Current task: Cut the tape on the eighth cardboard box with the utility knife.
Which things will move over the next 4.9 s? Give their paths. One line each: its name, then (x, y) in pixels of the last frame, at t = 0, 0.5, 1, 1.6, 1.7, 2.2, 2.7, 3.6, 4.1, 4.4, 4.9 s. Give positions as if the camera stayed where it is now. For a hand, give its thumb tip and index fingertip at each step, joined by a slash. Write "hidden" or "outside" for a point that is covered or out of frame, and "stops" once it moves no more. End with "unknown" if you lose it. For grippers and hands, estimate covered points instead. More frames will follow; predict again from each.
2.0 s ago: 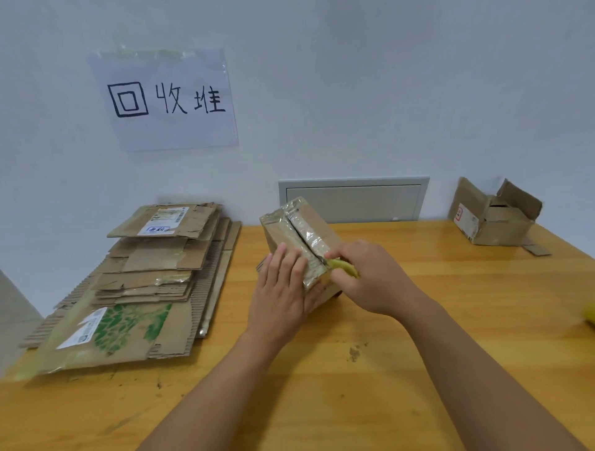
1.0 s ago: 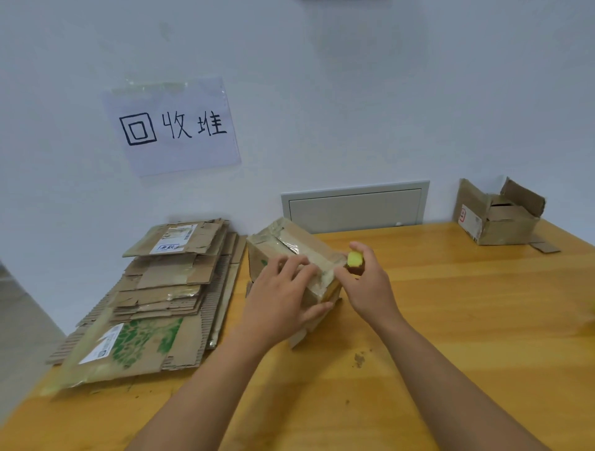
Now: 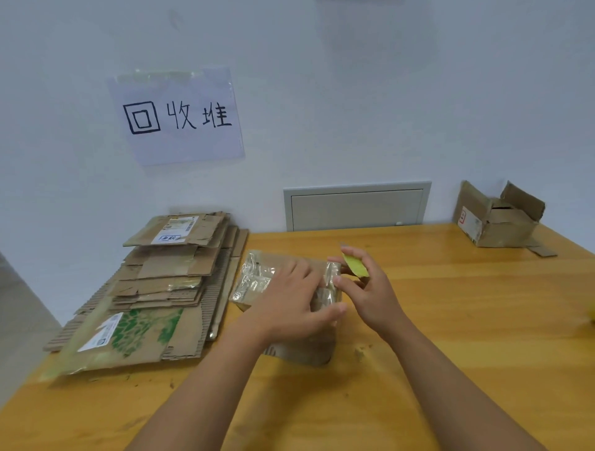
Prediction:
taped cardboard box with green print: (286, 302) (295, 292) stops
yellow utility knife: (354, 266) (392, 249) (369, 282) (369, 279) (371, 280) (368, 281) (373, 285) (364, 289) (363, 286) (368, 289) (386, 280)
left hand: (343, 309)/(318, 295) (346, 295)/(329, 277) (332, 278)/(328, 271) (344, 296)/(329, 269) (345, 296)/(329, 270) (344, 297)/(328, 268) (343, 297)/(331, 272) (345, 293)/(327, 271) (345, 294)/(328, 270) (346, 294)/(328, 271) (347, 297)/(332, 275)
right hand: (334, 278)/(338, 250) (389, 239)/(374, 260) (360, 286)/(354, 268) (360, 282)/(350, 266) (364, 282)/(352, 267) (362, 285)/(350, 270) (366, 287)/(357, 271) (355, 291)/(350, 272) (352, 288)/(348, 270) (356, 291)/(350, 279) (375, 283)/(369, 266)

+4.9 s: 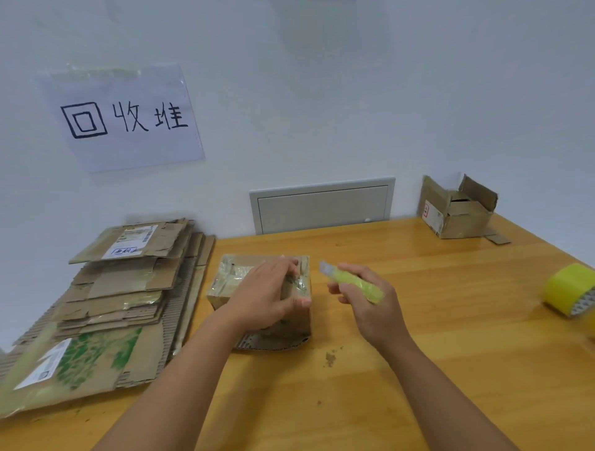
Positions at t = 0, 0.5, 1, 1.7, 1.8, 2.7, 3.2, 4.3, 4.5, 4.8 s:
taped cardboard box with green print: (262, 299) (276, 299) (276, 300) (273, 314) (273, 314) (274, 312) (274, 313) (286, 307) (273, 311) (276, 302)
yellow utility knife: (351, 281) (326, 271) (325, 273) (326, 268) (326, 270) (359, 260) (344, 279) (352, 271) (345, 282) (346, 270)
left hand: (314, 301)/(299, 279) (296, 309)/(297, 293) (299, 310)/(299, 283) (294, 281)/(300, 271) (294, 286)/(301, 270) (304, 282)/(316, 266) (305, 282)/(317, 263) (300, 287)/(296, 251) (281, 269)/(277, 252) (289, 301)/(278, 264)
right hand: (341, 285)/(334, 268) (310, 273)/(312, 260) (311, 272)/(313, 261) (310, 270)/(314, 257) (309, 271)/(313, 258) (359, 248)/(343, 260) (342, 274)/(331, 280) (342, 265)/(333, 255) (335, 278)/(327, 264) (336, 265)/(331, 252)

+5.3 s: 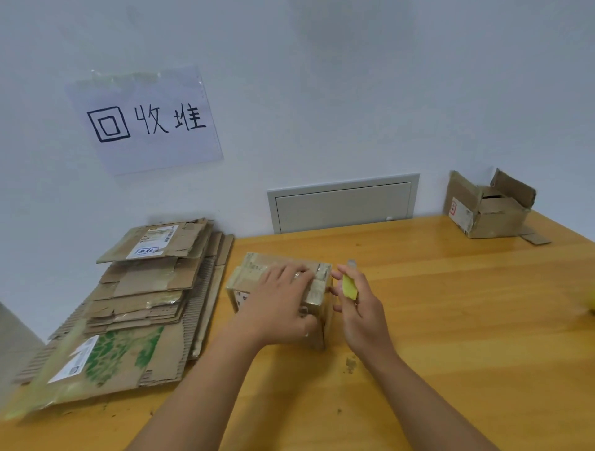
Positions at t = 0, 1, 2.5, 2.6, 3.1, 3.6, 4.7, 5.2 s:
taped cardboard box with green print: (281, 296) (288, 295) (293, 293) (294, 293) (287, 295) (293, 291) (281, 302) (282, 302)
yellow utility knife: (350, 283) (358, 294) (373, 282) (366, 276) (350, 282) (354, 284) (358, 273) (372, 255)
left hand: (315, 313)/(315, 268) (329, 327)/(320, 281) (333, 313)/(324, 274) (334, 313)/(324, 271) (312, 302)/(313, 288) (315, 276)/(322, 244) (311, 274)/(321, 254) (312, 269)/(324, 258)
right hand: (338, 285)/(332, 265) (355, 303)/(342, 285) (369, 288)/(363, 268) (359, 284)/(360, 256) (342, 288)/(341, 262) (346, 292)/(345, 265) (350, 271)/(343, 276) (366, 252)/(358, 258)

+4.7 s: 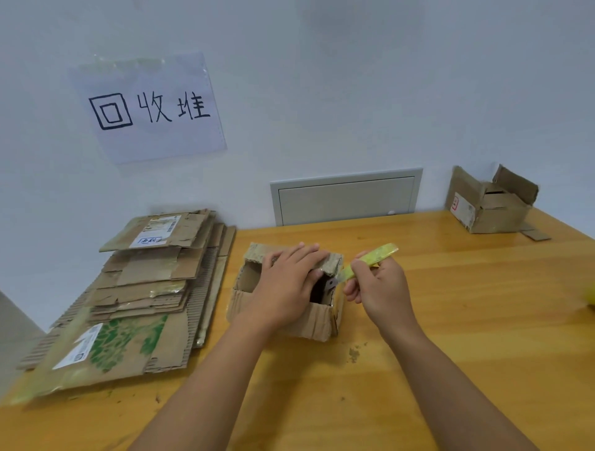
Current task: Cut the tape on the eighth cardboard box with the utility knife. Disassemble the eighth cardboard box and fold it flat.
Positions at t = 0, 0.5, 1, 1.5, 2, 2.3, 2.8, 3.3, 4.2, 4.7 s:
taped cardboard box with green print: (286, 292) (287, 292) (289, 295) (287, 295) (286, 303) (290, 299) (284, 285) (311, 278) (308, 281) (315, 294)
yellow utility knife: (363, 264) (378, 247) (373, 247) (348, 268) (341, 255) (344, 254) (355, 249) (383, 232) (371, 274) (355, 257)
left hand: (317, 265)/(326, 246) (318, 260)/(329, 249) (312, 257)/(314, 255) (296, 254)/(269, 246) (294, 263)/(302, 258) (278, 274)/(241, 232) (265, 267)/(222, 230) (291, 269)/(250, 226) (269, 309)/(272, 262) (291, 336)/(306, 304)
right hand: (355, 262)/(349, 267) (371, 244)/(363, 250) (365, 240)/(360, 226) (323, 254)/(324, 259) (315, 263)/(328, 245) (328, 267)/(332, 244) (313, 268)/(345, 240) (330, 268)/(368, 236) (371, 262)/(352, 255) (367, 286)/(358, 263)

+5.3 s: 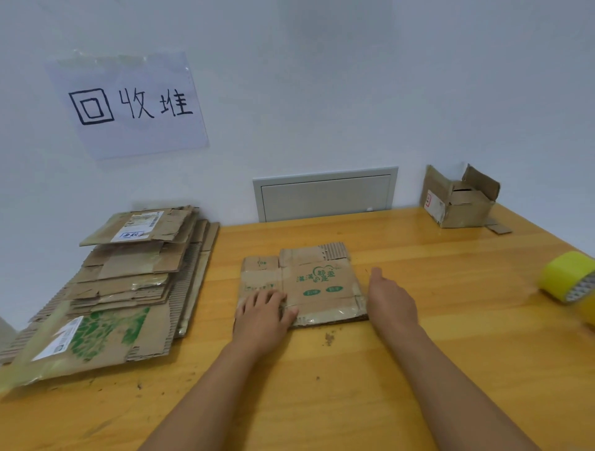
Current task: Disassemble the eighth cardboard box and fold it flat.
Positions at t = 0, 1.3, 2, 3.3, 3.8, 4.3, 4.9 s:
taped cardboard box with green print: (301, 286) (284, 296) (280, 299) (278, 303) (282, 300) (265, 261) (146, 214)
left hand: (293, 304)/(284, 290) (286, 301)/(274, 274) (279, 289)/(268, 273) (276, 317)/(258, 289) (273, 316)/(245, 295) (225, 277)/(225, 243) (89, 234)/(76, 207)
right hand: (378, 292)/(375, 270) (288, 281)/(294, 262) (285, 284)/(288, 262) (292, 299)/(301, 279) (297, 300)/(315, 285) (305, 271)/(308, 246) (193, 222)/(192, 220)

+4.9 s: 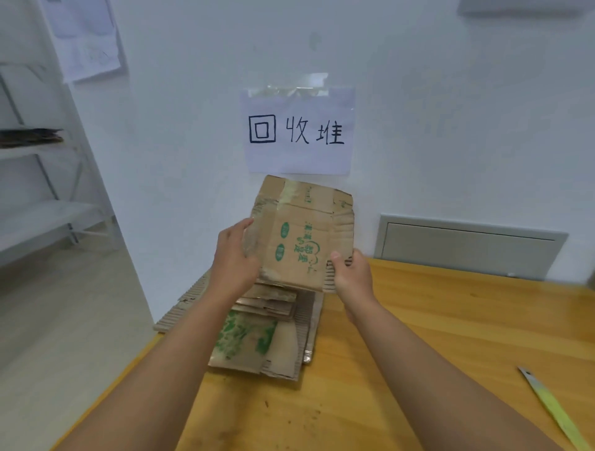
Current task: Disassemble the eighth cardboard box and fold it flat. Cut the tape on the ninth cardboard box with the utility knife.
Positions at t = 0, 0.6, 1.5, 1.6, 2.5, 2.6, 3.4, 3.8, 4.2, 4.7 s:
taped cardboard box with green print: (300, 234) (269, 253) (273, 257) (272, 256) (248, 247) stops
open cardboard box with red and white label: outside outside outside outside outside outside outside outside (525, 287) (450, 327)
left hand: (256, 243)/(250, 217) (274, 257)/(274, 245) (277, 271)/(273, 256) (277, 269)/(272, 253) (527, 325)/(520, 289) (559, 328)/(551, 291) (576, 309)/(569, 284) (557, 303)/(549, 274) (488, 326)/(457, 256) (431, 354)/(391, 293)
right hand: (336, 251)/(334, 248) (295, 261)/(311, 260) (285, 266)/(286, 254) (284, 264)/(287, 248) (567, 317)/(583, 288) outside outside outside (571, 285)/(580, 304) (488, 326)/(485, 296)

